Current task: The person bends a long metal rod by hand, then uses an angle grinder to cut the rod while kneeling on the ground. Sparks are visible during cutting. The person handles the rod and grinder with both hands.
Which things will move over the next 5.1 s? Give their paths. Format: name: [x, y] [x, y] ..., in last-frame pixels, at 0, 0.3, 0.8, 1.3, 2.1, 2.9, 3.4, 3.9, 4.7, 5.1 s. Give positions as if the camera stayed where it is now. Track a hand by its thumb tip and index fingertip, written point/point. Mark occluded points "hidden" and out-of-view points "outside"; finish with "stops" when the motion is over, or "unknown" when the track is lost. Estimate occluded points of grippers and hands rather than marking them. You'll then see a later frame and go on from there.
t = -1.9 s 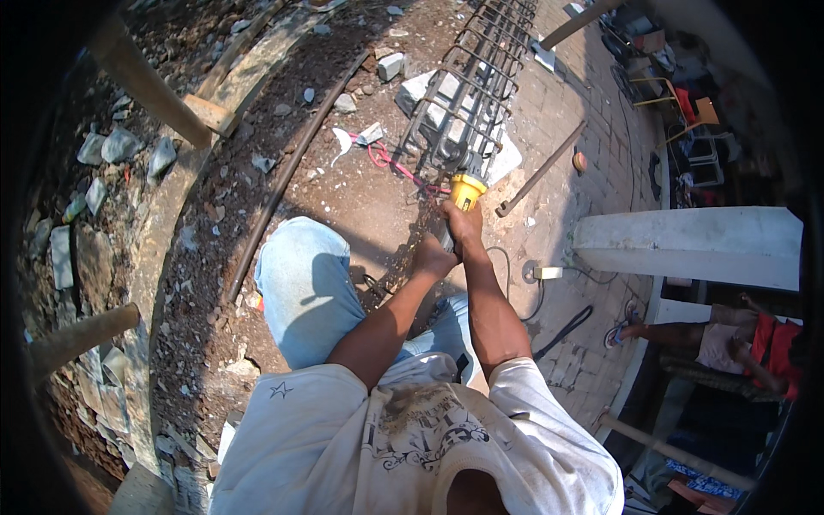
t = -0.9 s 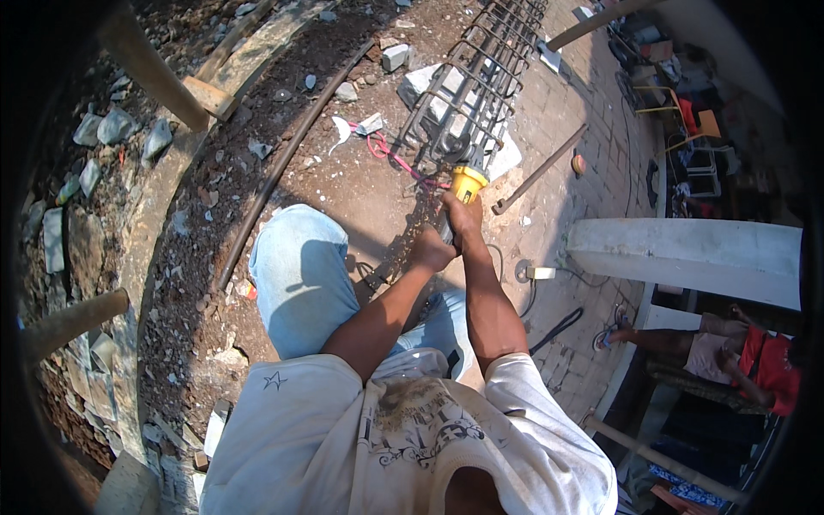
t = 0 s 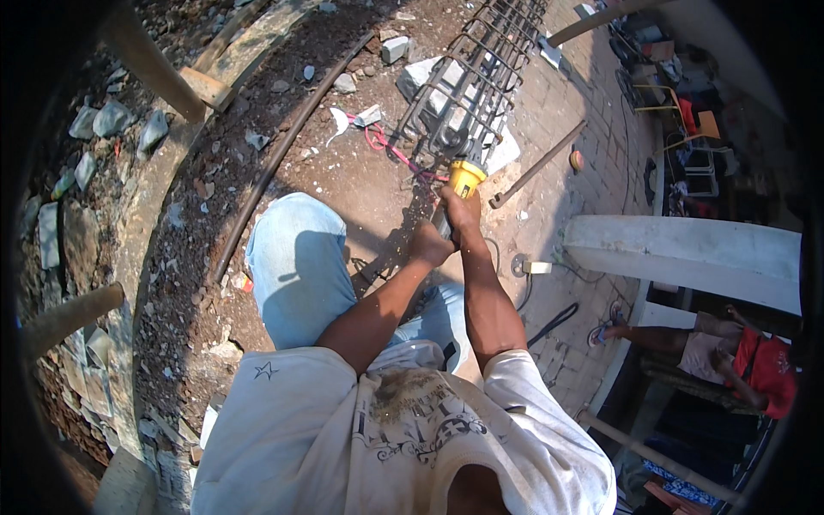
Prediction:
yellow angle grinder: [463, 183] [464, 184] [464, 182] [466, 180] [465, 180] [466, 179] [466, 179] [467, 178] [466, 177] [487, 173]
left hand: [461, 242]/[434, 229] [460, 244]/[433, 233] [460, 240]/[437, 229] [460, 240]/[438, 231] [461, 242]/[440, 231] [461, 241]/[442, 230] [463, 232]/[449, 223] [466, 236]/[447, 205] [467, 232]/[445, 191] [475, 237]/[446, 220]
right hand: [443, 191]/[451, 188] [443, 192]/[451, 190] [445, 190]/[449, 187] [445, 189]/[451, 186] [445, 192]/[453, 187] [446, 189]/[451, 187] [447, 188]/[450, 187] [447, 188]/[451, 187] [447, 186]/[452, 184] [465, 182]/[476, 178]

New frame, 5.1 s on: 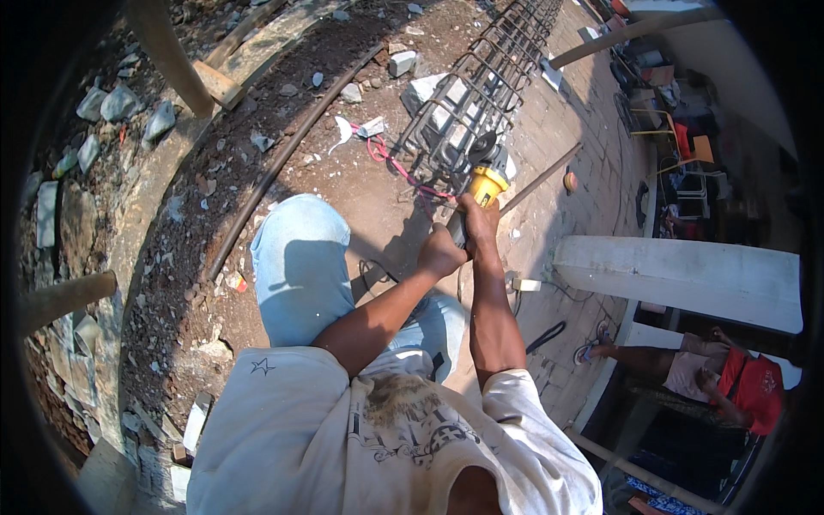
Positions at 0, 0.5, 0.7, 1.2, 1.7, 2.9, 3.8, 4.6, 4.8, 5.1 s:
yellow angle grinder: [484, 191] [460, 205] [459, 203] [462, 196] [464, 193] [463, 193] [466, 191] [473, 184] [481, 192] [460, 212]
left hand: [469, 251]/[441, 234] [453, 266]/[425, 248] [453, 264]/[424, 248] [453, 258]/[430, 245] [456, 254]/[435, 243] [457, 250]/[438, 244] [462, 247]/[445, 213] [464, 242]/[439, 230] [467, 252]/[440, 236] [453, 273]/[427, 257]
right hand: [462, 197]/[473, 194] [438, 213]/[450, 208] [437, 213]/[448, 210] [442, 206]/[449, 206] [444, 203]/[448, 203] [446, 201]/[448, 203] [446, 196]/[450, 199] [452, 193]/[459, 192] [459, 201]/[464, 202] [439, 220]/[448, 220]

